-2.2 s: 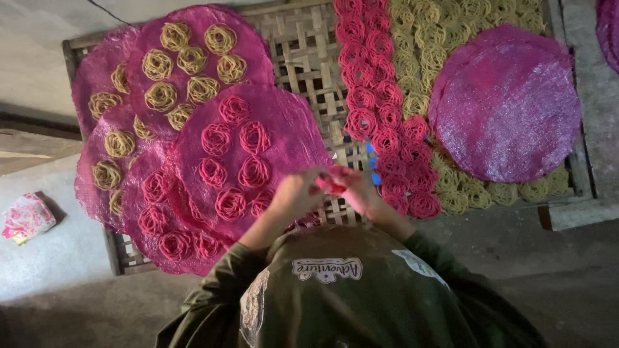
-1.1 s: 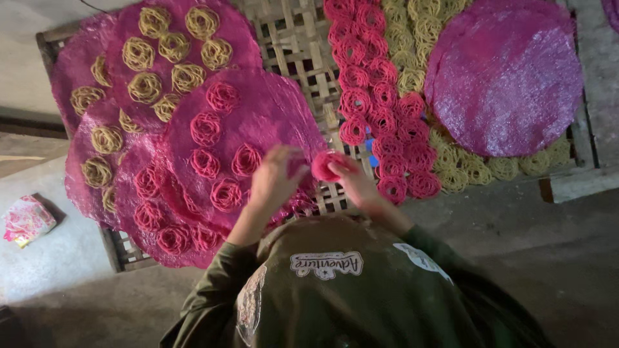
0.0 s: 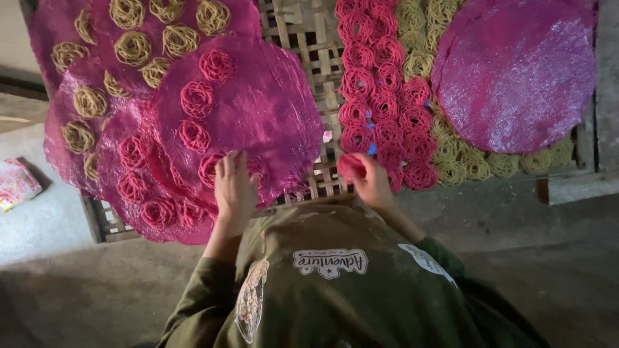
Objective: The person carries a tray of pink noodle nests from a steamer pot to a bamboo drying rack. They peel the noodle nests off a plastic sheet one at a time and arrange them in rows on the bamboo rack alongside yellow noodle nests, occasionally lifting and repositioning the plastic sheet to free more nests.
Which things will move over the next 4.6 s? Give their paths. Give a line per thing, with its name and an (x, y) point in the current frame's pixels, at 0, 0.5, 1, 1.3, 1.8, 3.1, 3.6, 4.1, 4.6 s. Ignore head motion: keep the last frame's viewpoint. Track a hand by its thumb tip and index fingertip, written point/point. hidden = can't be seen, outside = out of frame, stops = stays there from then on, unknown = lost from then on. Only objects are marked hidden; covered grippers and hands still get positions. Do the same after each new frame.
pink noodle nest: (350, 167) (360, 152) stops
pink noodle nest: (254, 174) (261, 177) (355, 183) (365, 180) (363, 178) (362, 172) stops
pink noodle nest: (217, 66) (217, 66) (217, 66) (217, 66) (217, 66) outside stops
pink noodle nest: (197, 99) (197, 99) (197, 99) (197, 99) (197, 99) (197, 98) (213, 54) outside outside
left hand: (259, 175)/(249, 151) (269, 179)/(267, 170) (259, 212)/(253, 199) (231, 226)/(221, 215) (217, 215)/(211, 205) (205, 94)/(197, 94) (226, 55)/(220, 51) (204, 109)/(184, 96) (193, 142)/(171, 131)
right hand: (349, 170)/(350, 156) (331, 182)/(330, 166) (357, 187)/(361, 174) (367, 189)/(375, 176) (368, 159)/(376, 155) outside outside outside (254, 65)/(246, 53)

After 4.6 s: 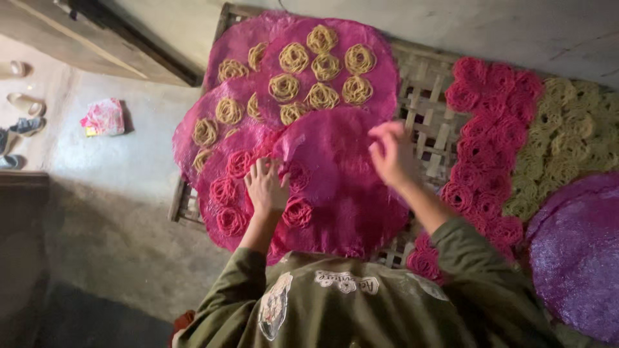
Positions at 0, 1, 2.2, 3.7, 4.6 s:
magenta round plastic sheet: (340, 184) (340, 184) (340, 184) (333, 184) outside
pink noodle nest: (293, 177) (439, 122) (457, 123) stops
pink noodle nest: (297, 213) (294, 212) (443, 143) (449, 147) (449, 147)
left hand: (288, 175)/(277, 158) (291, 203)/(283, 187) (316, 179)/(314, 170) (272, 167)/(262, 153) (271, 141)/(266, 139)
right hand: (374, 141)/(374, 132) (439, 117)/(442, 105) (448, 136)/(457, 117) (395, 146)/(406, 140) outside

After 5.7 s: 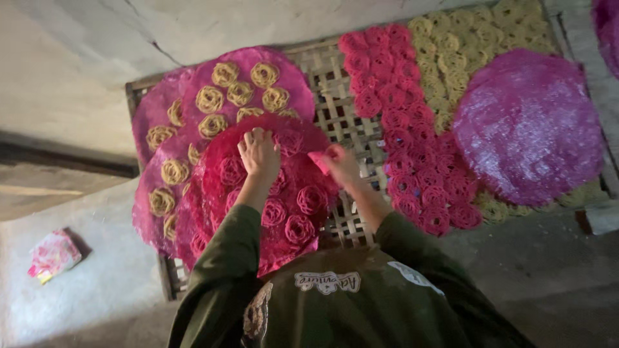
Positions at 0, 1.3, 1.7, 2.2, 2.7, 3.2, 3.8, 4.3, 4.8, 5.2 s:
pink noodle nest: (321, 160) (373, 124) (373, 124) (373, 124) (373, 124) (373, 124) hidden hidden hidden hidden
pink noodle nest: (287, 141) (371, 144) (374, 144) (374, 144) (374, 144) (374, 144) (374, 144) (374, 144) (374, 144) hidden
pink noodle nest: (255, 143) (258, 144) (288, 153) (371, 165) (376, 166) (376, 166) (376, 166) (376, 166) (376, 166) hidden
pink noodle nest: (277, 181) (277, 181) (275, 180) (273, 179) (280, 175) (375, 185) (379, 188) (379, 188) (379, 188) hidden
pink noodle nest: (310, 200) (310, 200) (310, 200) (310, 200) (310, 200) (316, 197) (359, 220) (383, 209) (383, 209) hidden
pink noodle nest: (299, 229) (299, 229) (299, 229) (299, 229) (299, 229) (299, 229) (301, 230) (303, 230) (387, 226) hidden
left hand: (280, 144)/(270, 131) (254, 145)/(241, 136) (294, 152)/(293, 147) (273, 173)/(262, 153) (284, 182)/(280, 171) (316, 202)/(308, 184) (326, 233)/(323, 212) (311, 235)/(311, 227) (283, 214)/(280, 202) (231, 203)/(218, 187)
right hand: (323, 154)/(320, 153) (373, 141)/(377, 124) (330, 170)/(330, 157) (371, 165)/(377, 150) (337, 191)/(337, 181) (375, 187)/(380, 171) (366, 218)/(366, 204) (359, 228)/(355, 219) (389, 233)/(397, 217) (340, 220)/(341, 206)

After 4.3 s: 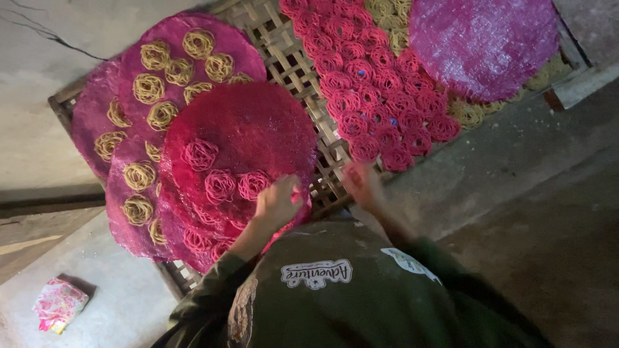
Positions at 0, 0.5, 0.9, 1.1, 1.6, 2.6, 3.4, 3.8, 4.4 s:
red round plastic sheet: (240, 155) (240, 155) (240, 155) (240, 155) (240, 155) (240, 155) (240, 155) (249, 135) (248, 126)
pink noodle nest: (294, 196) (373, 167) hidden hidden hidden hidden hidden hidden hidden
pink noodle nest: (198, 155) (198, 155) (198, 155) (198, 155) (197, 142) outside stops
pink noodle nest: (220, 185) (220, 185) (220, 185) (220, 185) (205, 185) (215, 114) (263, 10) stops
pink noodle nest: (253, 186) (253, 186) (253, 186) (253, 186) (253, 186) (253, 186) (253, 186) (253, 167) (279, 156)
left hand: (301, 195)/(298, 187) (267, 183)/(259, 173) (209, 188)/(190, 177) (217, 183)/(199, 178) (224, 185)/(209, 177) (222, 120)/(216, 114) (198, 202)/(188, 202) (209, 178)/(193, 180) (215, 170)/(215, 172)
right hand: (345, 174)/(339, 166) (376, 170)/(379, 152) (324, 171)/(321, 157) (256, 164)/(249, 154) (201, 146)/(201, 143) (230, 28)/(233, 45) (262, 6)/outside (255, 156)/(248, 148) (274, 136)/(267, 138)

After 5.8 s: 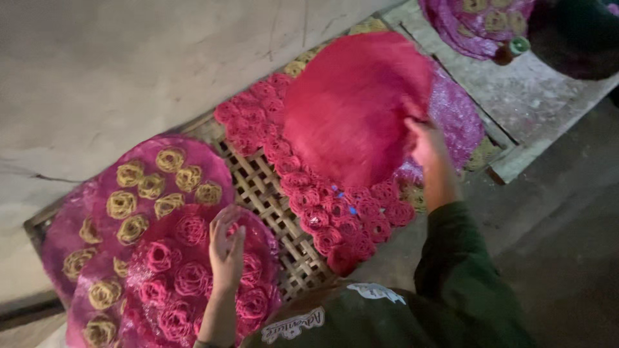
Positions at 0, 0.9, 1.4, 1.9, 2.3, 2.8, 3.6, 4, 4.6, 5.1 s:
red round plastic sheet: (358, 108) (416, 115) stops
red round plastic sheet: (198, 276) (227, 255) (210, 260) (185, 269) stops
pink noodle nest: hidden (183, 220) (183, 220) (183, 220) (228, 198) (247, 160) (249, 161) (249, 161) hidden hidden
pink noodle nest: (248, 268) (248, 268) (248, 268) (248, 268) (226, 246) (206, 226) (259, 177) (264, 175) hidden hidden
pink noodle nest: (251, 304) (251, 304) (251, 304) (251, 304) (251, 304) (251, 304) (251, 304) (237, 257) (264, 200) (273, 195)
pink noodle nest: (192, 279) (192, 279) (192, 279) (192, 279) (192, 279) (192, 279) (192, 279) (192, 279) (192, 279) (173, 271)
left hand: (241, 228)/(235, 210) (135, 259)/(108, 251) (121, 268)/(119, 265) (171, 224)/(157, 222) (224, 212)/(208, 203) (213, 228)/(205, 220) (222, 258)/(210, 246) (255, 251)/(246, 239) (171, 274)/(148, 276) (178, 271)/(161, 264)
right hand: (405, 119)/(405, 114) (278, 201)/(274, 188) (238, 216)/(236, 203) (235, 226)/(232, 215) (224, 188)/(219, 186) (248, 157)/(237, 138) (260, 178)/(252, 160) (261, 235)/(256, 241) (271, 194)/(263, 178) (242, 259)/(237, 252)

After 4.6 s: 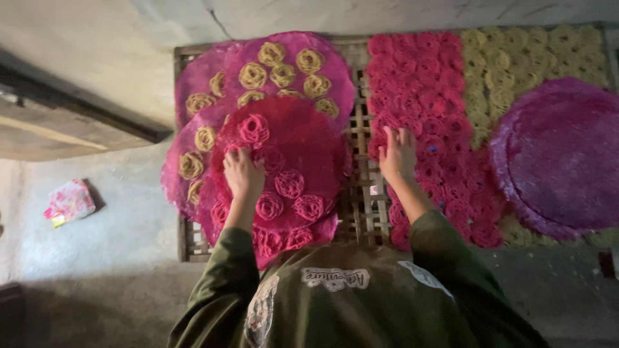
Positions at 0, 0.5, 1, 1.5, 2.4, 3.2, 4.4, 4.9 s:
pink noodle nest: (269, 159) (269, 158) (328, 191) (375, 171) (375, 173) hidden hidden hidden
pink noodle nest: (289, 184) (289, 184) (289, 184) (291, 187) (374, 197) (379, 196) stops
pink noodle nest: (309, 207) (309, 207) (309, 207) (309, 207) (309, 210) (374, 220) stops
pink noodle nest: (269, 205) (269, 205) (269, 205) (269, 205) (269, 205) (272, 218) (363, 250) (378, 246)
left hand: (260, 160)/(244, 151) (267, 161)/(257, 147) (325, 197)/(319, 181) (291, 187)/(288, 177) (306, 212)/(305, 195) (290, 221)/(284, 205) (340, 261)/(337, 241) (311, 242)/(312, 224)
right hand: (380, 146)/(385, 128) (326, 184)/(324, 176) (339, 179)/(328, 175) (375, 174)/(383, 153) (376, 199)/(383, 181) (378, 219)/(382, 206) (362, 244)/(360, 231) (376, 238)/(378, 225)

